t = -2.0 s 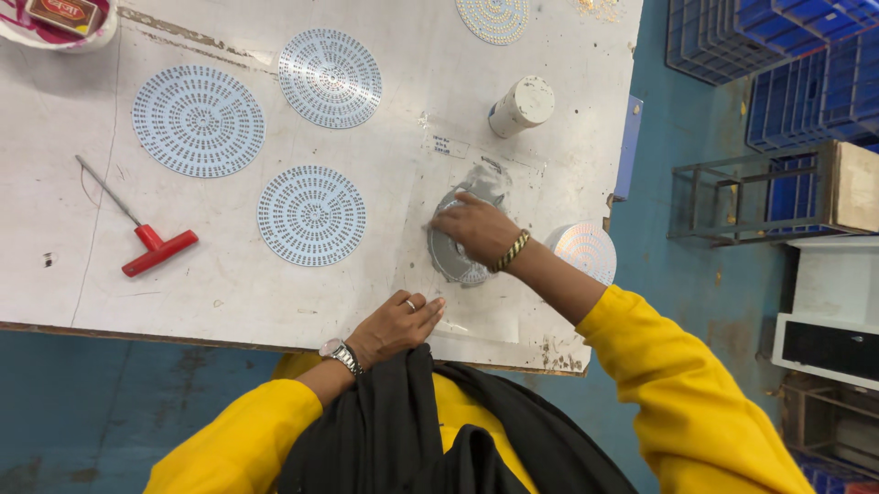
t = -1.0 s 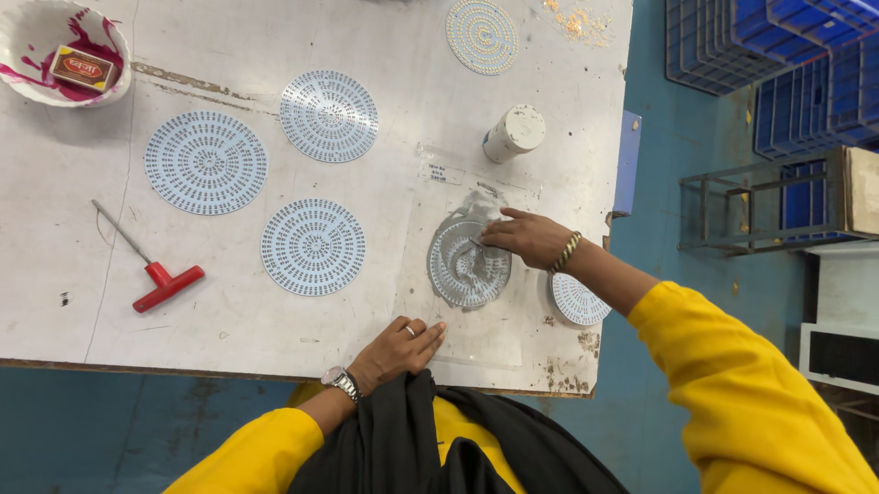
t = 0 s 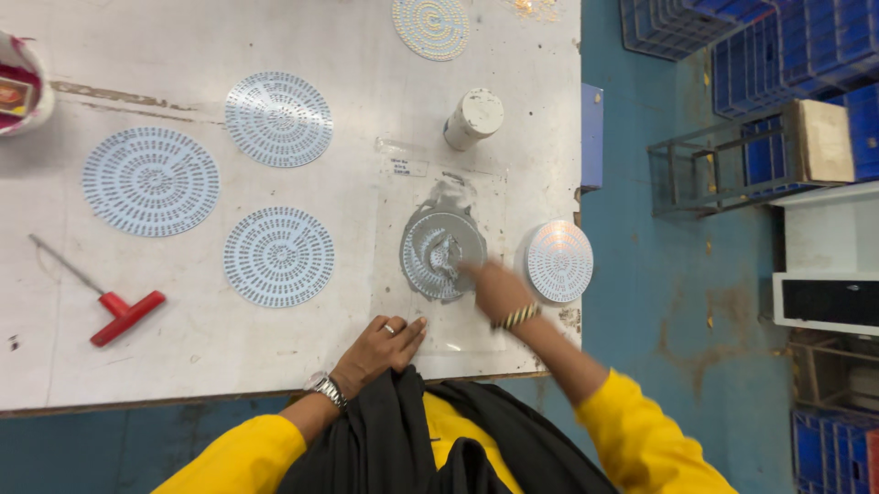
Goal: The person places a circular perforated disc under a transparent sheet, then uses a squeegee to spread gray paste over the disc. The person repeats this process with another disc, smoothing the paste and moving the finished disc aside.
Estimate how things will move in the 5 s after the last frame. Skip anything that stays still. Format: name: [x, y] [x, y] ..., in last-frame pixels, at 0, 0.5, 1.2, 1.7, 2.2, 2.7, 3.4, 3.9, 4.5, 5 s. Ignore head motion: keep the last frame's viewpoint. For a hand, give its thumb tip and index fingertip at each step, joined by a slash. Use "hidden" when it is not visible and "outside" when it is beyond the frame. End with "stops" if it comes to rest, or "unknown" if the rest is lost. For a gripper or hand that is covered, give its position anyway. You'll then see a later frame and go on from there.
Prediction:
dark flat squeegee: [463, 269] [431, 271] [442, 220] [459, 291] [480, 193] [450, 258] [459, 212] [455, 282] [468, 185] [435, 212]
right hand: [480, 281]/[453, 261] [443, 273]/[419, 267] [462, 226]/[429, 216] [480, 298]/[452, 289] [474, 193]/[463, 188] [461, 264]/[443, 261] [470, 214]/[442, 205] [472, 286]/[448, 277] [473, 194]/[454, 184] [450, 213]/[420, 212]

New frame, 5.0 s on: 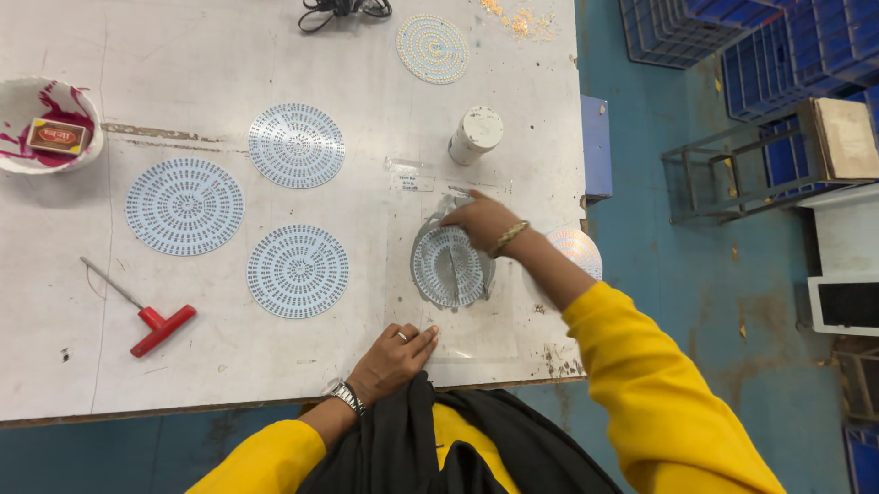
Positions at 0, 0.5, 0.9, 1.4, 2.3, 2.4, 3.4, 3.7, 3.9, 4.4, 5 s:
dark flat squeegee: [441, 222] [481, 271] [476, 244] hidden hidden hidden [471, 178] stops
transparent stencil sheet: [450, 262] [450, 262] [450, 262] [450, 262] [450, 262] [450, 262] [448, 250] [476, 231] [484, 218] [487, 229] [479, 233]
white perforated disc: [452, 266] [452, 266] [452, 266] [452, 266] [452, 266] [452, 266] [452, 266] [452, 266] [452, 266] [432, 319] [369, 341]
left hand: [426, 351]/[439, 330] [423, 355]/[437, 332] [424, 353]/[438, 331] [423, 354]/[437, 332] [418, 356]/[431, 339] [418, 356]/[431, 339] [432, 328]/[438, 321] [460, 250]/[463, 241] [465, 233]/[468, 223] [460, 263]/[464, 256] [482, 292]/[478, 292]
right hand: [459, 226]/[430, 226] [506, 264]/[473, 271] [494, 254]/[459, 245] [435, 263]/[411, 267] [455, 271]/[440, 273] [470, 289]/[456, 289] [527, 181]/[547, 140] [519, 265]/[513, 249] [493, 244]/[489, 225] [442, 262]/[441, 252] [435, 317]/[425, 305]

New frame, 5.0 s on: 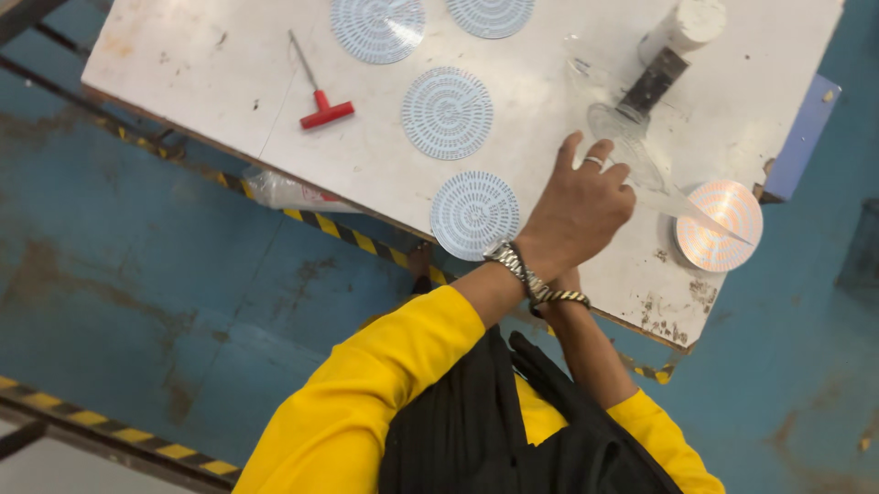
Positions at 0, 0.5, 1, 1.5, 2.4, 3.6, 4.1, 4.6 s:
transparent stencil sheet: [632, 148] [630, 151] [619, 152] [624, 137] [604, 131] [588, 165] [581, 159] [606, 138]
white perforated disc: [475, 215] [451, 203] [392, 176] stops
white perforated disc: [718, 225] [718, 225] [718, 225] [716, 228] [696, 234] [571, 226] [574, 217] [574, 217]
left hand: [614, 200]/[608, 201] [618, 206]/[606, 212] [597, 214]/[587, 216] [607, 156]/[614, 154] [579, 157]/[582, 150] [540, 224]/[549, 212] [536, 213]/[540, 206] [562, 162]/[568, 153]
right hand: [541, 228]/[533, 218] [536, 210]/[530, 195] [447, 210]/[453, 190] [687, 216]/[772, 213] [724, 242]/[711, 239] [585, 271]/[583, 235] outside outside

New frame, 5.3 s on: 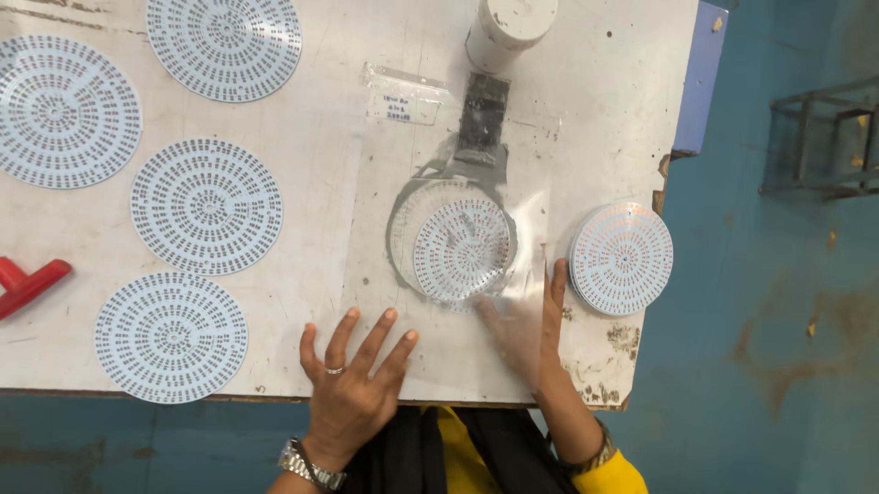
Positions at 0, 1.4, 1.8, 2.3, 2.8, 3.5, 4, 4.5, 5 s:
left hand: [401, 361]/[414, 337] [425, 365]/[438, 345] stops
right hand: [479, 301]/[510, 259] [478, 305]/[507, 255] [480, 304]/[503, 267] [480, 303]/[500, 267] [480, 301]/[497, 253] [484, 300]/[499, 245] [509, 292]/[508, 256] [516, 282]/[506, 243] [496, 280]/[519, 235]

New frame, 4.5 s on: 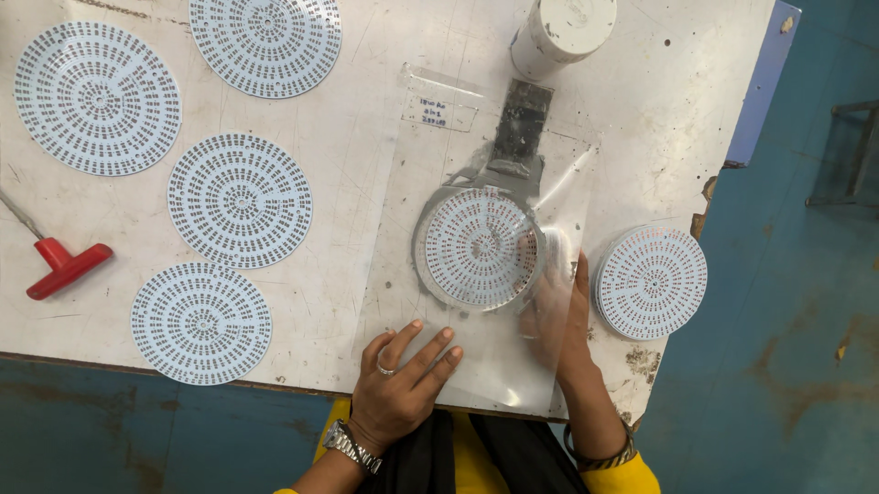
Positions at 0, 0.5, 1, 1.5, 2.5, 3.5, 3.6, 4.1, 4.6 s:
right hand: [536, 288]/[530, 249] [516, 286]/[545, 243] [528, 300]/[551, 246] [518, 285]/[548, 245] [517, 293]/[546, 247] [518, 296]/[545, 248] [518, 296]/[544, 249] [518, 295]/[548, 250] [527, 301]/[547, 248]

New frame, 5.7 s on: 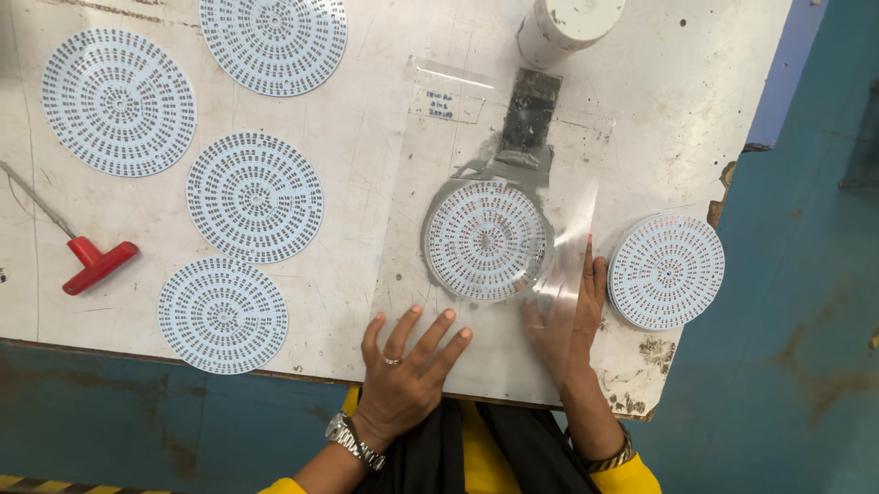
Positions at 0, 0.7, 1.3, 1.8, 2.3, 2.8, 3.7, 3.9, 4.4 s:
right hand: [525, 286]/[563, 248] [523, 294]/[538, 270] [526, 288]/[533, 270] [523, 296]/[536, 266] [519, 299]/[536, 278] [512, 294]/[536, 265] [508, 293]/[532, 257] [509, 294]/[531, 260] [507, 291]/[528, 279]

